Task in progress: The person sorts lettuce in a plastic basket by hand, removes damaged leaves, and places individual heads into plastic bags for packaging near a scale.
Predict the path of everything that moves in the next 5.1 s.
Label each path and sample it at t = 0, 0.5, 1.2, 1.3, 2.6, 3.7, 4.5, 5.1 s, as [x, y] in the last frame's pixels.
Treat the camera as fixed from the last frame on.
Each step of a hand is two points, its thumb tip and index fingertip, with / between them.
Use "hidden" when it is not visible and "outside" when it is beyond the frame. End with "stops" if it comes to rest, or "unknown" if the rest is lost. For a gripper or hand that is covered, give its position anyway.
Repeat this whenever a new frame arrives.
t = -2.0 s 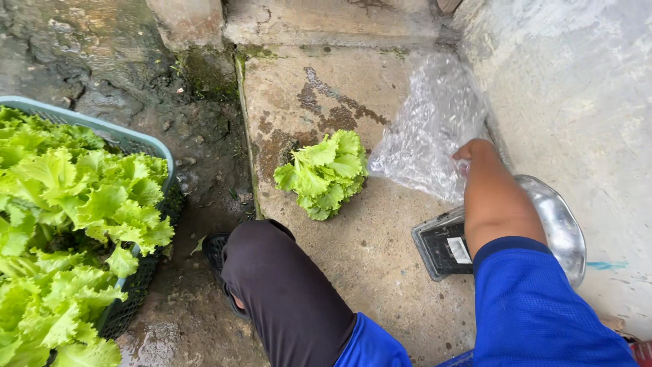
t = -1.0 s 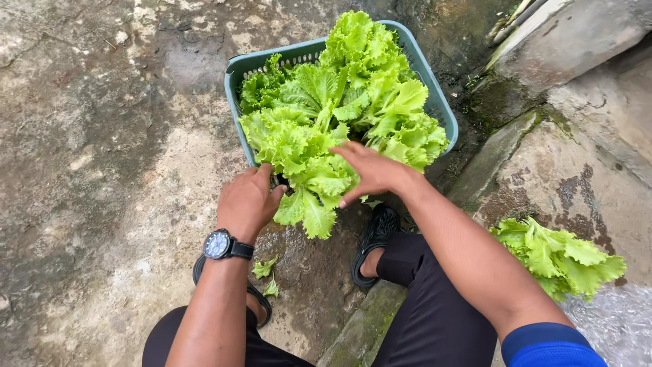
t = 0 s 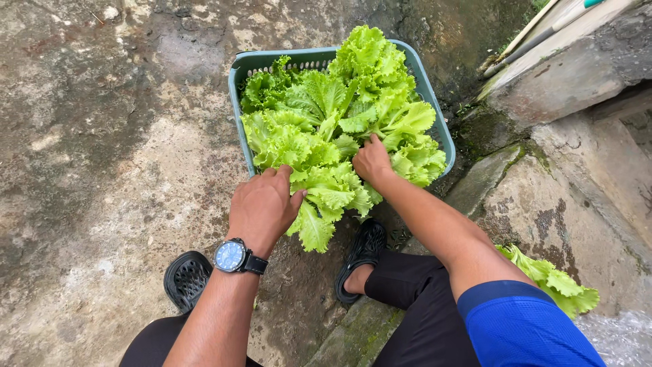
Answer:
small lettuce head with root plug: [399, 138] [400, 136] [453, 116] [493, 115] [342, 267] [342, 273] [349, 292] [336, 289]
left hand: [302, 199]/[288, 177] [297, 193]/[283, 171] [298, 184]/[289, 170] [304, 172]/[295, 157] [331, 243]/[331, 240] [327, 252]/[333, 247] [337, 271]/[334, 273] [337, 269]/[334, 270]
right hand: [366, 167]/[372, 171] [401, 148]/[401, 141] [493, 109]/[484, 105] [542, 90]/[538, 85] [344, 239]/[346, 238] [345, 250]/[346, 242] [345, 269]/[343, 258] [340, 265]/[339, 253]

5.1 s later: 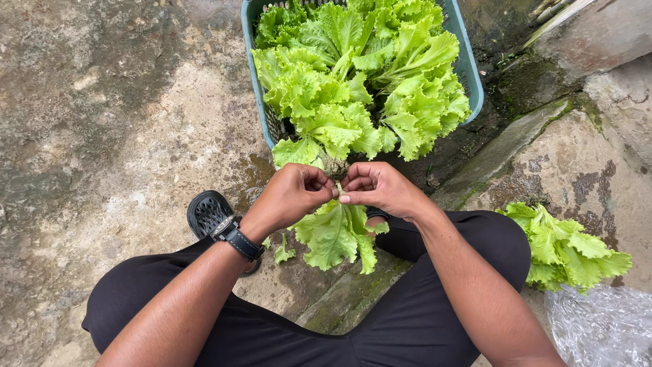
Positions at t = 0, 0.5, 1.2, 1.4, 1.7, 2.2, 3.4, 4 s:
small lettuce head with root plug: [336, 224] [352, 199] [356, 213] [342, 221] [355, 211] [360, 215] [380, 206] outside
left hand: [336, 203]/[334, 204] [266, 203]/[266, 209] [341, 191]/[343, 178] [344, 190]/[343, 175] [339, 197]/[345, 179] [289, 175]/[296, 169] [350, 222]/[349, 206] [309, 178]/[313, 166]
right hand: [343, 204]/[343, 193] [371, 187]/[367, 178] [360, 173]/[361, 172] [358, 170]/[358, 168] [367, 161]/[364, 156] [357, 168]/[359, 170] [361, 167]/[349, 163] outside

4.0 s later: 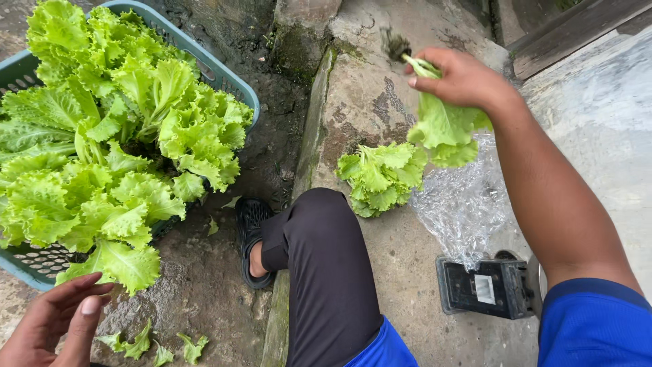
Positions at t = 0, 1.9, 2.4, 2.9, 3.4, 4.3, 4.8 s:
small lettuce head with root plug: [443, 112] [395, 240] [362, 272] stops
pair of lettuce plants with tangled roots: hidden hidden hidden [213, 125] [216, 139] [176, 111] [218, 62]
left hand: [96, 301]/[97, 282] [40, 316]/[16, 293] [54, 300]/[34, 282] [107, 272]/[87, 252] [91, 277]/[74, 258] [74, 256]/[66, 241] [42, 252]/[32, 232]
right hand: [409, 89]/[406, 82] [367, 251]/[362, 243] [221, 206]/[187, 140] [181, 169]/[192, 160] [204, 173]/[200, 156] [182, 80]/[166, 77] outside/[203, 5]

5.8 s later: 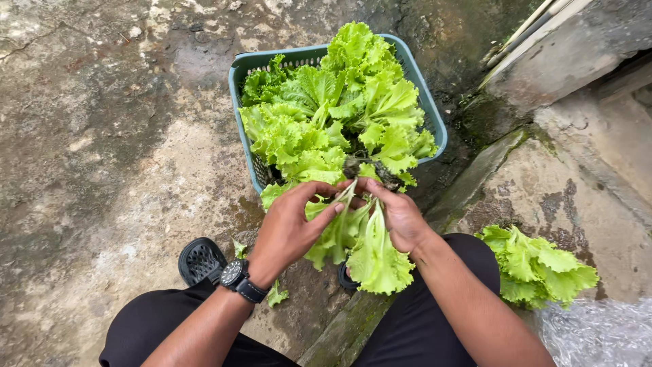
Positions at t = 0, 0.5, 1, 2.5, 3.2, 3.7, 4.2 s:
pair of lettuce plants with tangled roots: [362, 234] [349, 237] [338, 233] [336, 241] stops
left hand: [342, 215]/[338, 198] [319, 208]/[325, 199] [328, 205]/[326, 200] [323, 216]/[329, 216] [326, 236]/[318, 223] [309, 221]/[313, 219] [303, 226]/[305, 211]
right hand: [370, 192]/[352, 194] [347, 205]/[335, 194] [333, 221]/[333, 213] [331, 217]/[334, 208] [323, 217]/[332, 215] [325, 222]/[334, 220] [336, 207]/[342, 205]

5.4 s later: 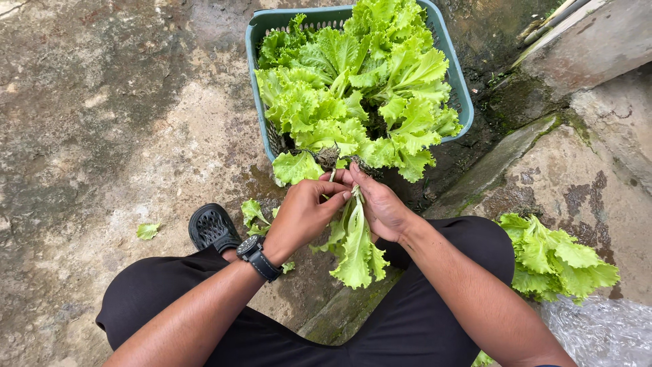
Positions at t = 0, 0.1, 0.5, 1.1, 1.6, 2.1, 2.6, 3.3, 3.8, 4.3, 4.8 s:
pair of lettuce plants with tangled roots: [354, 232] [360, 233] [358, 236] [360, 224] [350, 224] [345, 217] [337, 210] [340, 204] [340, 201] [344, 215] [353, 213]
left hand: [348, 199]/[356, 199] [348, 202]/[355, 203] [348, 207]/[353, 204] [306, 238]/[313, 221] [334, 184]/[330, 181] [322, 177]/[332, 170] [326, 184]/[326, 158] [348, 189]/[339, 159] [364, 211]/[341, 165] [326, 188]/[325, 200] [339, 190]/[312, 174]
right hand: [353, 171]/[323, 182] [351, 175]/[324, 184] [343, 183]/[334, 208] [365, 166]/[347, 181] [351, 176]/[334, 184] [365, 166]/[354, 180] [352, 182]/[351, 166] [351, 184]/[343, 171] [346, 188]/[339, 172] [335, 195]/[336, 184] [351, 184]/[351, 170]

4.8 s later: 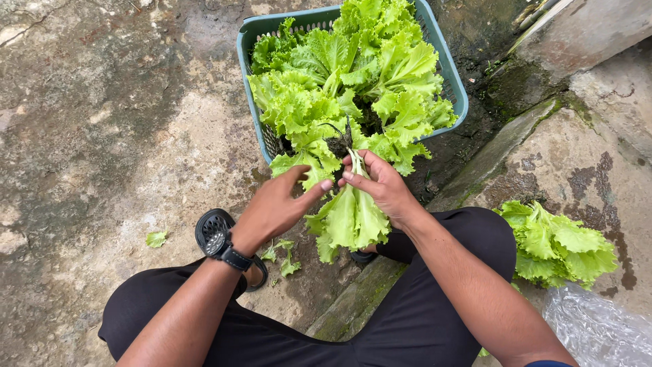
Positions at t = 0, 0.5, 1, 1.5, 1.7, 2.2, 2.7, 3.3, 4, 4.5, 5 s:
pair of lettuce plants with tangled roots: [349, 209] [345, 221] [311, 184] [282, 174] [283, 176] [281, 167] [280, 157] [299, 200] [277, 214] [294, 221] [279, 213]
long-leaved lettuce plant with root plug: [405, 71] [405, 71] [405, 71] [403, 66] [415, 68] [421, 65] [393, 154] [347, 214] [306, 225] [316, 230] [309, 229]
left hand: [331, 187]/[306, 174] [344, 186]/[328, 181] [285, 153]/[301, 163] [264, 142]/[277, 150] [269, 141]/[278, 147] [266, 136]/[276, 138] [310, 159]/[307, 133] [327, 178]/[314, 197] [296, 178]/[295, 180] [323, 194]/[313, 201] [293, 170]/[299, 173]
right hand: [345, 181]/[344, 167] [329, 198]/[327, 181] [344, 179]/[344, 153] [372, 101]/[372, 105] [374, 109]/[390, 110] [441, 31]/[438, 23] [423, 121]/[418, 115] [332, 171]/[333, 157] [358, 175]/[353, 154] [315, 203]/[314, 197] [363, 220]/[356, 201]

